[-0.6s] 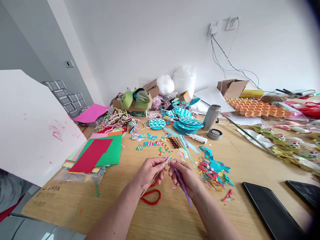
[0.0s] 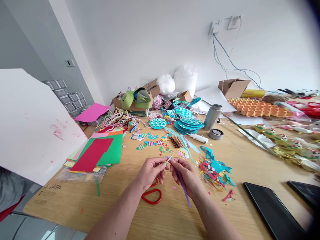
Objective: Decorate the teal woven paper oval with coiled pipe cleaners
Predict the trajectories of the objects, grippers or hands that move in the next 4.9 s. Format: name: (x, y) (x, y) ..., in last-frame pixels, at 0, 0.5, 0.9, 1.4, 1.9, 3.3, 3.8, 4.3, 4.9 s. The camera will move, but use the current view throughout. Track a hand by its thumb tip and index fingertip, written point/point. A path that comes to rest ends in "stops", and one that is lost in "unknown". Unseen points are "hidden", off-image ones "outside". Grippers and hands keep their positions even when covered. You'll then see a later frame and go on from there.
thin wooden skewer: (163, 166) (166, 162) (168, 160) (172, 158) (172, 159) (166, 163) (163, 171) (160, 181) (164, 161)
purple pipe cleaner: (182, 184) (184, 184) (184, 184) (184, 188) (183, 189) (182, 192) (179, 188) (171, 169) (186, 162)
left hand: (168, 164)/(170, 159) (168, 163)/(170, 156) (165, 164)/(172, 158) (162, 167)/(172, 158) (163, 167)/(173, 158) (168, 163)/(164, 167) (167, 161)/(166, 162) (160, 157)/(160, 160) (166, 161)/(166, 160)
right hand: (172, 160)/(172, 166) (171, 159)/(171, 162) (172, 160)/(172, 163) (172, 159)/(172, 164) (171, 159)/(171, 165) (168, 163)/(168, 168) (169, 161)/(166, 168) (161, 168)/(161, 165) (166, 162)/(166, 167)

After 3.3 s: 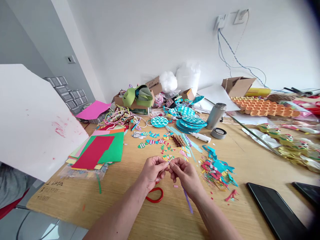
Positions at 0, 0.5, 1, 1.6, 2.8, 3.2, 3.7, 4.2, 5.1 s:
thin wooden skewer: (169, 162) (165, 171) (162, 181) (167, 160) (179, 170) (177, 170) (189, 178) (188, 177) (167, 166)
purple pipe cleaner: (185, 191) (181, 188) (173, 168) (189, 161) (186, 165) (181, 159) (178, 168) (180, 171) (184, 168)
left hand: (170, 162)/(166, 166) (169, 160)/(168, 161) (162, 156)/(162, 159) (168, 160)/(168, 159) (169, 169)/(170, 171) (169, 170)/(170, 172) (168, 167)/(168, 170) stops
right hand: (170, 162)/(170, 167) (171, 160)/(169, 167) (164, 167)/(163, 164) (168, 161)/(168, 166) (169, 166)/(169, 173) stops

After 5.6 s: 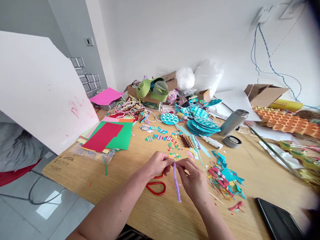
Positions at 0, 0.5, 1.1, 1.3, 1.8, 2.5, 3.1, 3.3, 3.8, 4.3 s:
thin wooden skewer: (195, 181) (176, 164) (195, 183) (176, 161) (174, 162) (172, 152) (195, 163) (196, 161) (202, 160) (205, 157)
purple pipe cleaner: (177, 183) (196, 167) (182, 181) (190, 174) (194, 171) (190, 155) (192, 184) (189, 182) (178, 160) (177, 160)
left hand: (178, 159)/(172, 168) (177, 160)/(173, 168) (176, 159)/(173, 167) (180, 162)/(179, 165) (175, 162)/(175, 168) (170, 155)/(171, 157) (177, 163)/(177, 165) (175, 159)/(175, 163) (177, 157)/(172, 162) (178, 158)/(176, 162)
right hand: (178, 164)/(174, 167) (176, 163)/(175, 166) (177, 164)/(174, 168) (177, 162)/(177, 168) (178, 162)/(175, 166) (194, 158)/(190, 164) (185, 166)/(182, 173) (182, 164)/(179, 171) (178, 160)/(174, 164) (179, 160)/(176, 162)

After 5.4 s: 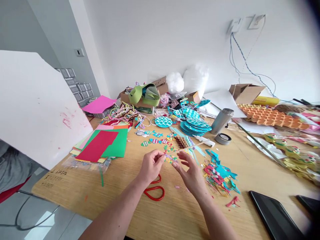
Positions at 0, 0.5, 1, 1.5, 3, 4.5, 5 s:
thin wooden skewer: (186, 149) (183, 164) (195, 166) (207, 169) (184, 148) (187, 149) (194, 161)
purple pipe cleaner: (171, 159) (175, 155) (183, 160) (186, 158) (187, 165) (171, 157) (175, 151)
left hand: (166, 156)/(166, 160) (171, 166)/(175, 164) (180, 178)/(182, 176) (176, 172)/(175, 178) (165, 161)/(170, 155) (167, 158)/(170, 158) (173, 163)/(173, 165)
right hand: (175, 162)/(177, 155) (187, 156)/(183, 161) (180, 165)/(185, 174) (181, 162)/(184, 169) (180, 160)/(177, 167) (182, 157)/(177, 166) (179, 160)/(178, 169)

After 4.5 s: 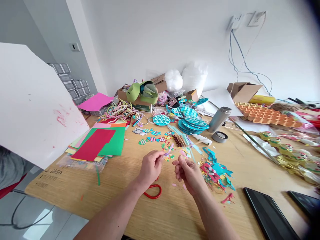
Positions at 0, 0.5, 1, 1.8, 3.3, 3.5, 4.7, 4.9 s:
thin wooden skewer: (184, 147) (191, 159) (177, 167) (182, 148) (179, 143) (177, 156) (187, 155) (184, 152)
purple pipe cleaner: (168, 155) (172, 149) (179, 158) (177, 157) (167, 150) (171, 153) (175, 157) (176, 157)
left hand: (164, 156)/(168, 156) (170, 161)/(170, 163) (171, 166)/(170, 170) (165, 155)/(165, 160) (165, 154)/(164, 157) (166, 158)/(167, 160) (169, 163)/(173, 164) (168, 159)/(170, 165)
right hand: (179, 155)/(174, 164) (176, 158)/(175, 167) (180, 156)/(178, 160) (179, 159)/(177, 161) (177, 158)/(173, 162) (182, 155)/(179, 156) (178, 157)/(177, 160) (178, 159)/(175, 162)

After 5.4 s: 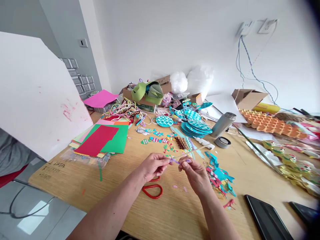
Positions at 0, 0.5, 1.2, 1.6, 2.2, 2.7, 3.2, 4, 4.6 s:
thin wooden skewer: (189, 153) (186, 152) (183, 163) (181, 169) (184, 157) (184, 158) (182, 151) (186, 156) (177, 163)
purple pipe cleaner: (178, 162) (180, 154) (179, 165) (183, 163) (178, 160) (176, 161) (175, 162) (177, 166) (176, 158)
left hand: (171, 160)/(172, 164) (166, 159)/(171, 158) (175, 170)/(178, 165) (175, 172)/(177, 169) (173, 161)/(174, 165) (174, 163)/(174, 165) (172, 159)/(172, 166) (175, 164)/(175, 171) (171, 165)/(170, 166)
right hand: (182, 163)/(180, 165) (189, 157)/(184, 160) (180, 159)/(177, 167) (182, 160)/(183, 165) (178, 160)/(176, 161) (176, 161)/(173, 163) (175, 161)/(175, 167) (180, 161)/(179, 164) (179, 158)/(177, 164)

